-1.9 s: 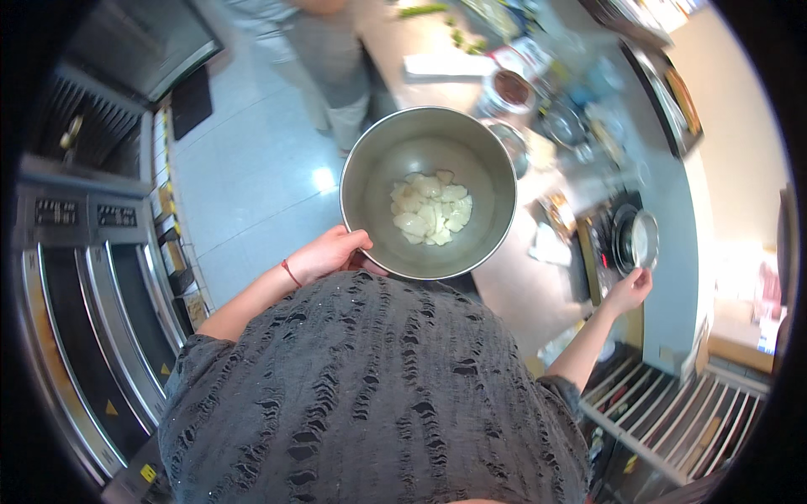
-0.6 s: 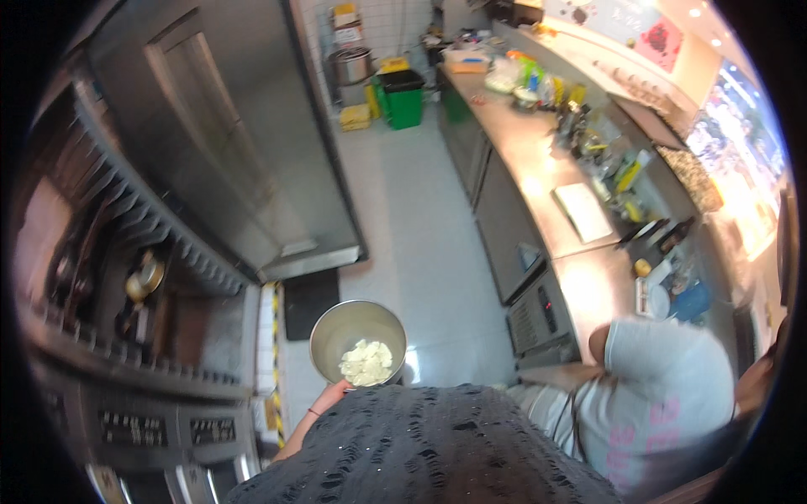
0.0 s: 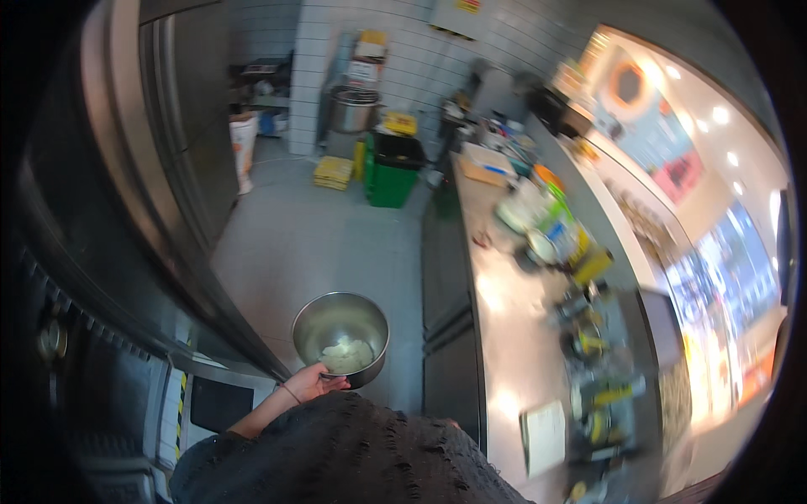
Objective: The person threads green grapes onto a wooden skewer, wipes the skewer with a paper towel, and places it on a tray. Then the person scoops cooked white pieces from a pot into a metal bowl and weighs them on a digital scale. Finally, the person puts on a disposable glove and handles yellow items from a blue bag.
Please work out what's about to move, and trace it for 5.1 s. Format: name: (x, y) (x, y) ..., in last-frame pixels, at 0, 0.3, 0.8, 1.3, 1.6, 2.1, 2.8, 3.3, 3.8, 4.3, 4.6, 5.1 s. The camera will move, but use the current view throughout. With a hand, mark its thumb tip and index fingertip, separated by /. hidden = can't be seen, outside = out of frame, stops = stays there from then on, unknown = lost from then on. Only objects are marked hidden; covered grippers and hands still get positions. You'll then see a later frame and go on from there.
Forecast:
large steel mixing bowl: (340, 339) (322, 235) (286, 143) (266, 93) (261, 71) (259, 47) (267, 47) stops
left hand: (325, 369)/(338, 369) (324, 261)/(331, 261) (285, 159)/(289, 162) (265, 105)/(269, 109) (257, 81)/(260, 84) (254, 53)/(257, 56) (259, 50)/(261, 54) (219, 73)/(220, 74) (225, 69)/(224, 71) (229, 69)/(229, 69) (222, 70)/(222, 70) (220, 74)/(220, 74)
right hand: (432, 420)/(434, 419) (424, 256)/(423, 258) (397, 211)/(401, 213) (323, 109)/(325, 110) (325, 118)/(327, 121) (294, 93)/(295, 92) (267, 76)/(270, 75) (271, 76)/(278, 77) (267, 89)/(269, 91) (244, 69)/(244, 69) (239, 79)/(238, 81) (233, 84)/(233, 86)

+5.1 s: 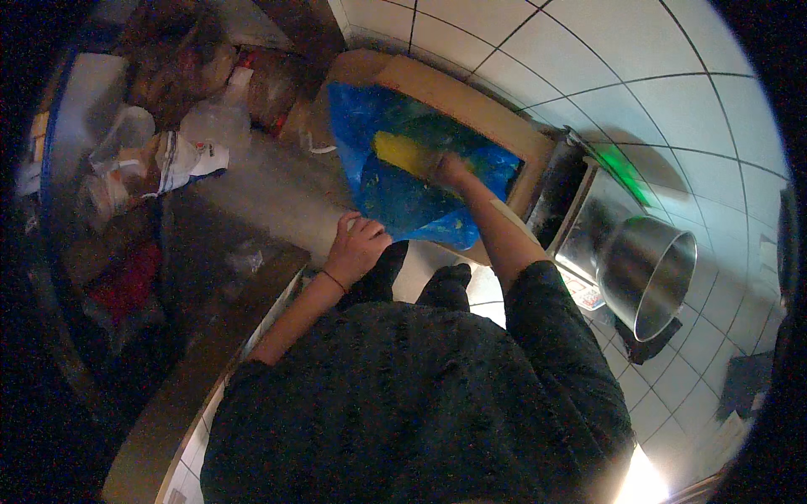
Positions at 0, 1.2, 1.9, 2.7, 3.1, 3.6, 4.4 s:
left hand: (385, 243)/(384, 242) (435, 170)/(424, 166) (440, 174)/(433, 175) (470, 209)/(464, 209) (458, 241)/(452, 237) (375, 257)/(371, 255) (374, 251)/(369, 249)
right hand: (427, 170)/(425, 162) (429, 154)/(433, 145) (434, 154)/(426, 147) (431, 163)/(427, 158) (450, 162)/(439, 152) (423, 156)/(422, 150) (444, 170)/(440, 153)

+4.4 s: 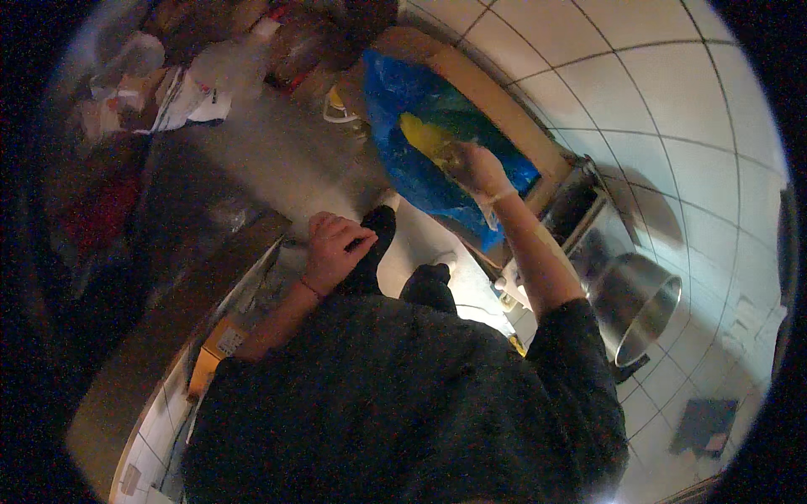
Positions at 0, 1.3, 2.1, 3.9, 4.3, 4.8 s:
yellow butter chunk: (451, 161) (654, 322) (636, 303) hidden hidden hidden
left hand: (370, 239)/(366, 236) (455, 340)/(455, 330) (456, 325)/(456, 313) (309, 262)/(307, 256) (276, 269)/(274, 269) (277, 261)/(278, 258)
right hand: (451, 168)/(451, 150) (653, 330)/(660, 315) (645, 303)/(645, 295) (485, 179)/(477, 173) (406, 140)/(409, 138) (415, 151)/(419, 148)

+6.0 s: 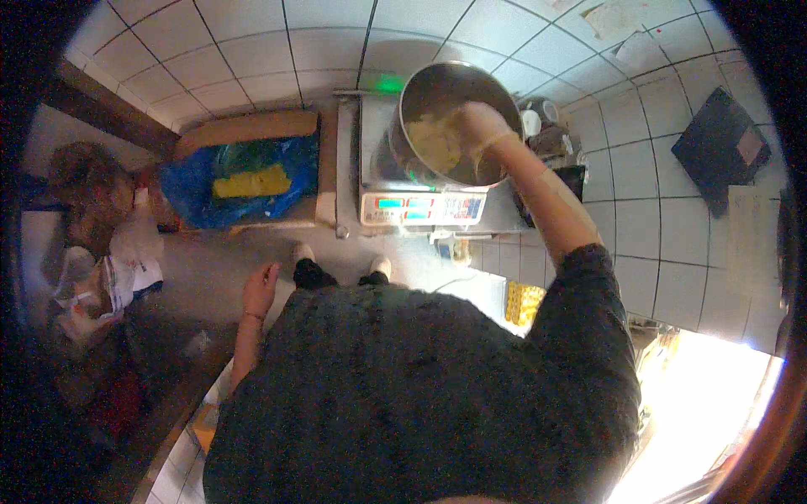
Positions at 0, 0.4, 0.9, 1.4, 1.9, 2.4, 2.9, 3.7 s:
yellow butter chunk: (456, 130) (466, 96) (456, 108) (451, 130) (451, 157) stops
left hand: (274, 268)/(273, 269) (268, 263)/(269, 264) (261, 263)/(261, 265) (263, 267)/(264, 266) (259, 270)/(259, 271) (240, 280)/(240, 279) (225, 314)/(230, 315) (391, 136)/(397, 170)
right hand: (457, 133)/(456, 126) (467, 106)/(459, 95) (468, 114)/(458, 104) (456, 118)/(451, 114) (483, 119)/(476, 103) (270, 143)/(260, 137) (286, 198)/(289, 199) (418, 301)/(421, 298)

